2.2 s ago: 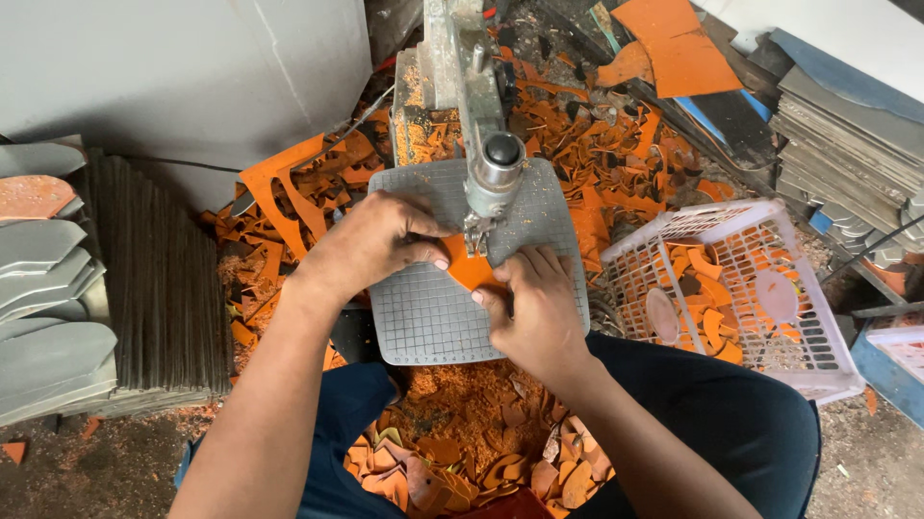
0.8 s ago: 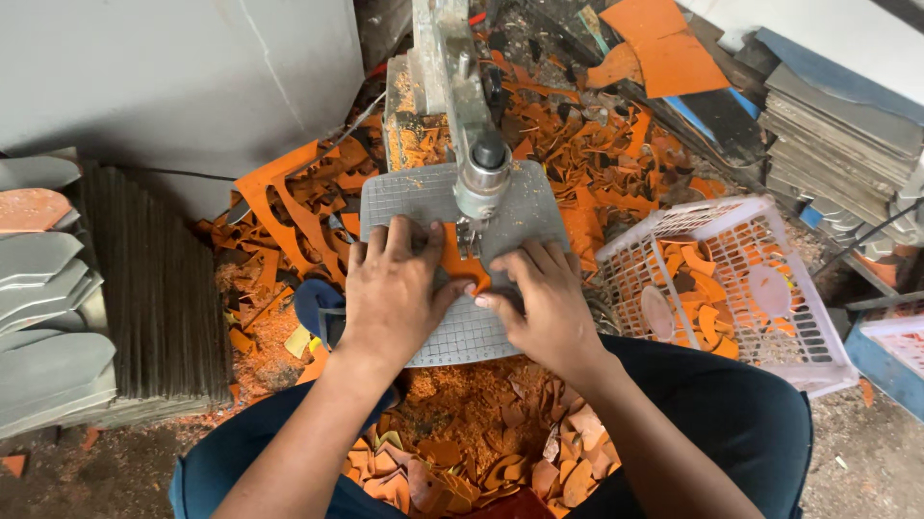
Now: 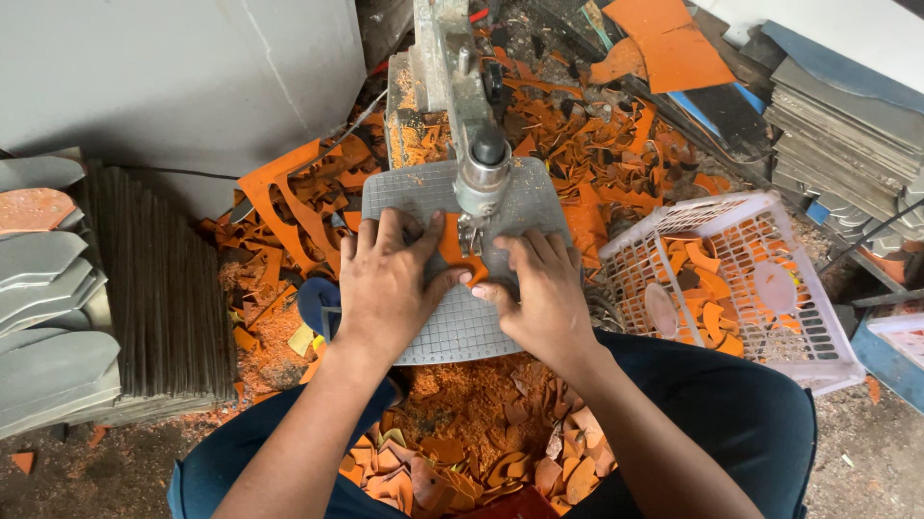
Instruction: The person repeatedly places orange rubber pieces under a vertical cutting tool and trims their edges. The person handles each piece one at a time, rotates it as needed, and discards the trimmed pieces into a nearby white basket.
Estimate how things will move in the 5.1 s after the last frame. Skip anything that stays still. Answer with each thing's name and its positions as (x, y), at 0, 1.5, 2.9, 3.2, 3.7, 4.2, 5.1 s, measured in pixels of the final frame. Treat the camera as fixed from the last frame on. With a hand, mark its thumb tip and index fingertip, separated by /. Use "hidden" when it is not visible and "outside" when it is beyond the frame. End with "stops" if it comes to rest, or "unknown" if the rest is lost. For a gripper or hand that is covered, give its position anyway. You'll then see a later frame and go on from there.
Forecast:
curved orange rubber piece: (458, 252) (456, 230) (456, 228) (455, 228) (456, 225) (456, 203) (755, 265)
left hand: (461, 280)/(438, 217) (449, 269)/(450, 207) (463, 276)/(450, 221) (460, 274)/(449, 222) (456, 268)/(451, 218) (406, 199)/(390, 170) (418, 220)/(415, 195)
right hand: (474, 291)/(500, 243) (462, 281)/(491, 239) (515, 256)/(495, 234) (514, 255)/(497, 232) (515, 254)/(499, 230) (514, 234)/(514, 213) (749, 287)/(785, 243)

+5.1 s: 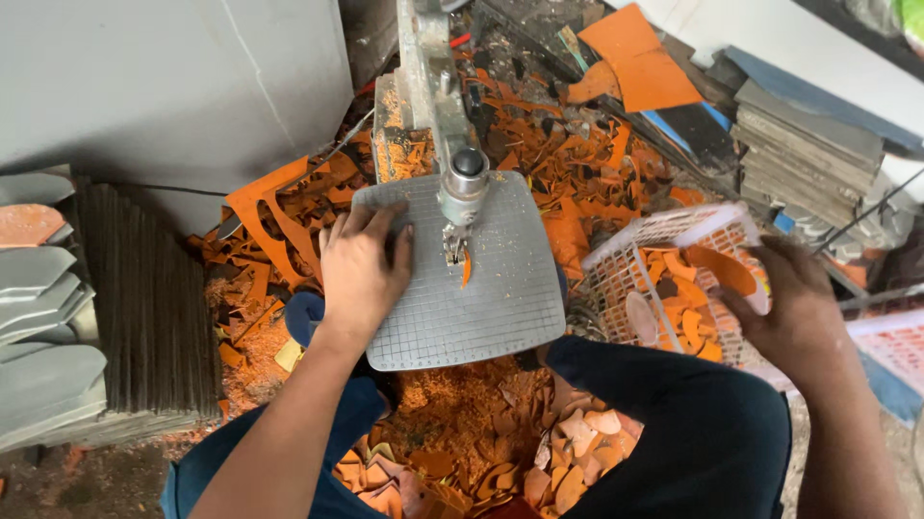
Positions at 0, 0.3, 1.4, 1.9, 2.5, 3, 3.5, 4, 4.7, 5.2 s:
curved orange rubber piece: hidden hidden hidden hidden hidden (488, 308) (483, 324) (474, 323) (472, 302) (478, 316)
left hand: (405, 231)/(402, 207) (404, 231)/(403, 205) (400, 232)/(400, 206) (395, 226)/(393, 199) (394, 227)/(394, 202) (437, 292)/(436, 304) (450, 286)/(453, 294) (478, 371)/(440, 306) (441, 323)/(434, 295) (463, 335)/(448, 306)
right hand: (714, 287)/(744, 246) (522, 295)/(534, 270) (547, 241)/(569, 213) (489, 471)/(492, 468) (458, 443)/(457, 437) (514, 306)/(515, 316) (502, 318)/(516, 327) (495, 334)/(489, 290) (488, 324)/(494, 293) (477, 278)/(492, 283)

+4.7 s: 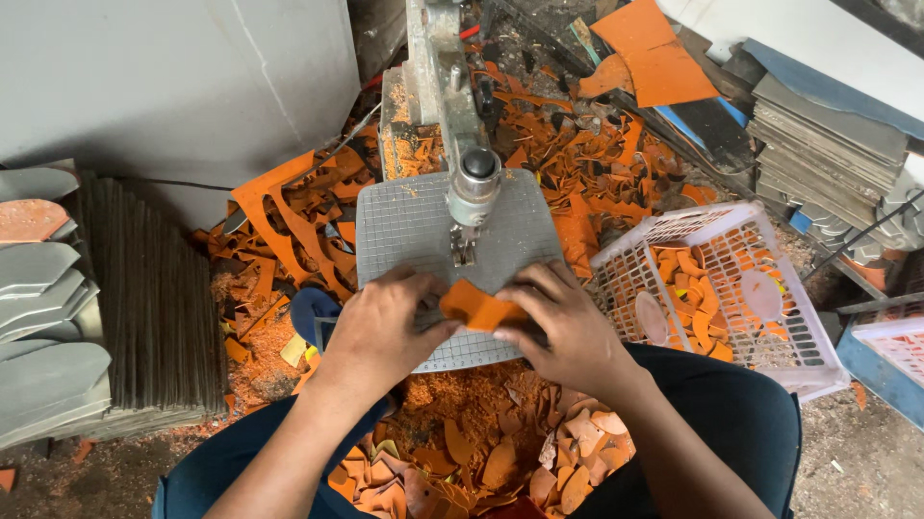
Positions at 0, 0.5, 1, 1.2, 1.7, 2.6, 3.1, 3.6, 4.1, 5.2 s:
curved orange rubber piece: (482, 307) (488, 322) (480, 301) (477, 294) (476, 288) (471, 287) (467, 285) (466, 283) (462, 280) (462, 270)
left hand: (449, 328)/(442, 299) (472, 341)/(457, 311) (460, 321)/(440, 296) (465, 322)/(431, 280) (463, 311)/(439, 274) (456, 302)/(445, 267) (448, 299)/(444, 266) (444, 294)/(444, 256) (442, 287)/(446, 244) (442, 275)/(449, 233)
right hand: (499, 330)/(505, 298) (487, 282)/(502, 287) (507, 328)/(498, 298) (502, 320)/(499, 288) (501, 312)/(499, 284) (495, 311)/(498, 286) (487, 310)/(491, 286) (482, 310)/(491, 291) (473, 308)/(487, 287) (467, 301)/(494, 284)

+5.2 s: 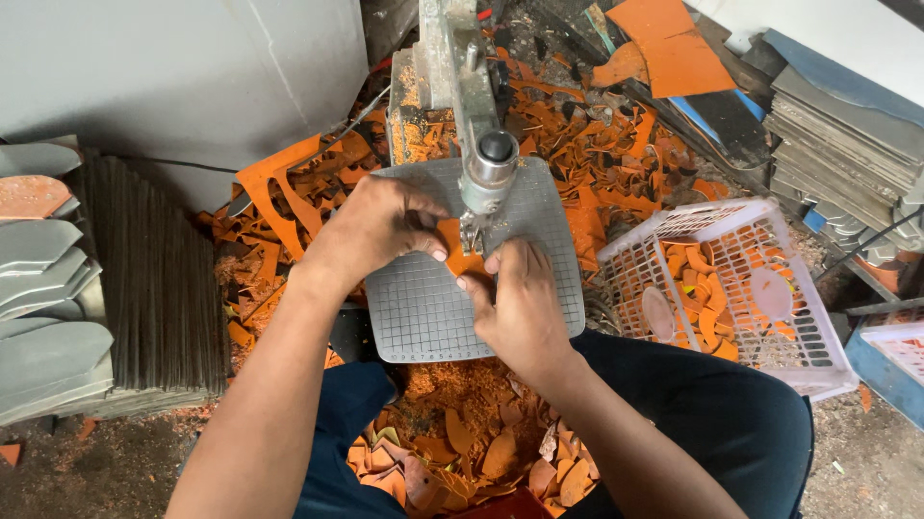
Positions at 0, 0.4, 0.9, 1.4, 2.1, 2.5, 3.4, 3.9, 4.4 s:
curved orange rubber piece: (461, 252) (463, 254) (458, 248) (455, 241) (452, 230) (452, 226) stops
left hand: (440, 257)/(448, 214) (443, 261)/(438, 216) (462, 283)/(440, 215) (453, 279)/(442, 211) (450, 271)/(444, 201) (449, 265)/(451, 198) (444, 263)/(449, 192) (462, 267)/(446, 221) (459, 264)/(448, 214)
right hand: (466, 285)/(494, 268) (478, 295)/(503, 266) (476, 286)/(502, 257) (469, 281)/(501, 246) (466, 277)/(496, 224) (461, 275)/(491, 230) (472, 261)/(496, 219) (514, 242)/(491, 223) (515, 243)/(493, 224)

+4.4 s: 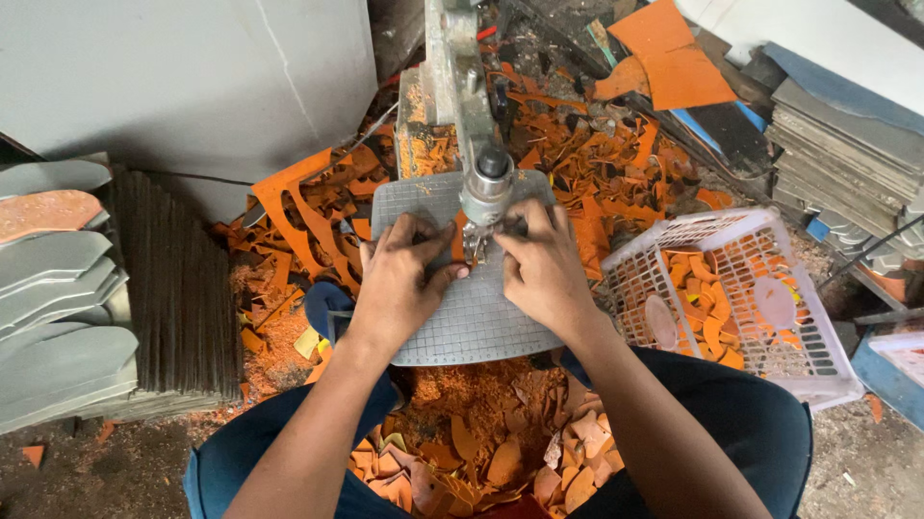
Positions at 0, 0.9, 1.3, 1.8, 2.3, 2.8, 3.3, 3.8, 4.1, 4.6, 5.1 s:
curved orange rubber piece: (461, 236) (459, 231) (458, 214) (505, 291) hidden hidden hidden hidden hidden hidden hidden
curved orange rubber piece: hidden hidden hidden hidden hidden hidden hidden hidden (502, 305) (479, 291) (488, 290)
left hand: (466, 278)/(456, 231) (458, 268)/(453, 230) (436, 219)/(442, 198) (423, 236)/(426, 208) (432, 246)/(431, 215) (438, 237)/(430, 207) (429, 230)/(420, 200) (431, 242)/(422, 202) (412, 239)/(422, 214) (409, 231)/(417, 207) (418, 231)/(429, 208)
right hand: (518, 258)/(498, 241) (511, 251)/(504, 233) (506, 238)/(510, 216) (525, 325)/(527, 282) (685, 355)/(667, 345) (502, 431)/(502, 418) (430, 457)/(434, 445) (414, 443)/(415, 428) (520, 323)/(509, 307) (495, 291)/(516, 267) (500, 319)/(508, 276)

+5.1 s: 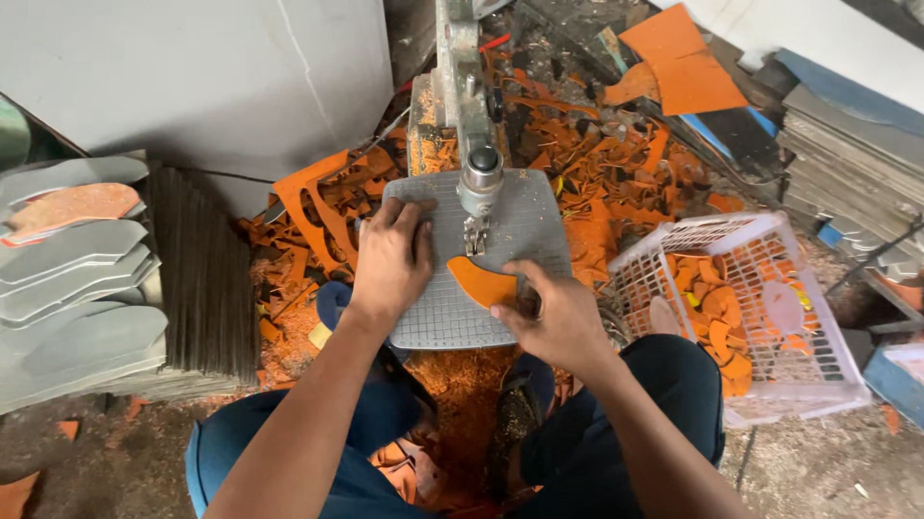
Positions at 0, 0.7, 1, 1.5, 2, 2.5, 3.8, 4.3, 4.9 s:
curved orange rubber piece: (485, 284) (476, 278) (481, 274) (484, 273) (484, 272) (482, 270) (475, 264) stops
left hand: (422, 228)/(432, 207) (464, 295)/(443, 251) (479, 304)/(450, 247) (482, 302)/(455, 245) (483, 296)/(452, 242) (475, 291)/(450, 237) (461, 283)/(455, 228) (455, 273)/(457, 223) (451, 265)/(459, 219)
right hand: (496, 311)/(505, 271) (482, 308)/(499, 270) (492, 305)/(501, 267) (490, 303)/(502, 265) (487, 299)/(504, 265) (480, 298)/(505, 266) (464, 295)/(498, 263) (459, 291)/(496, 262) (450, 288)/(493, 264)

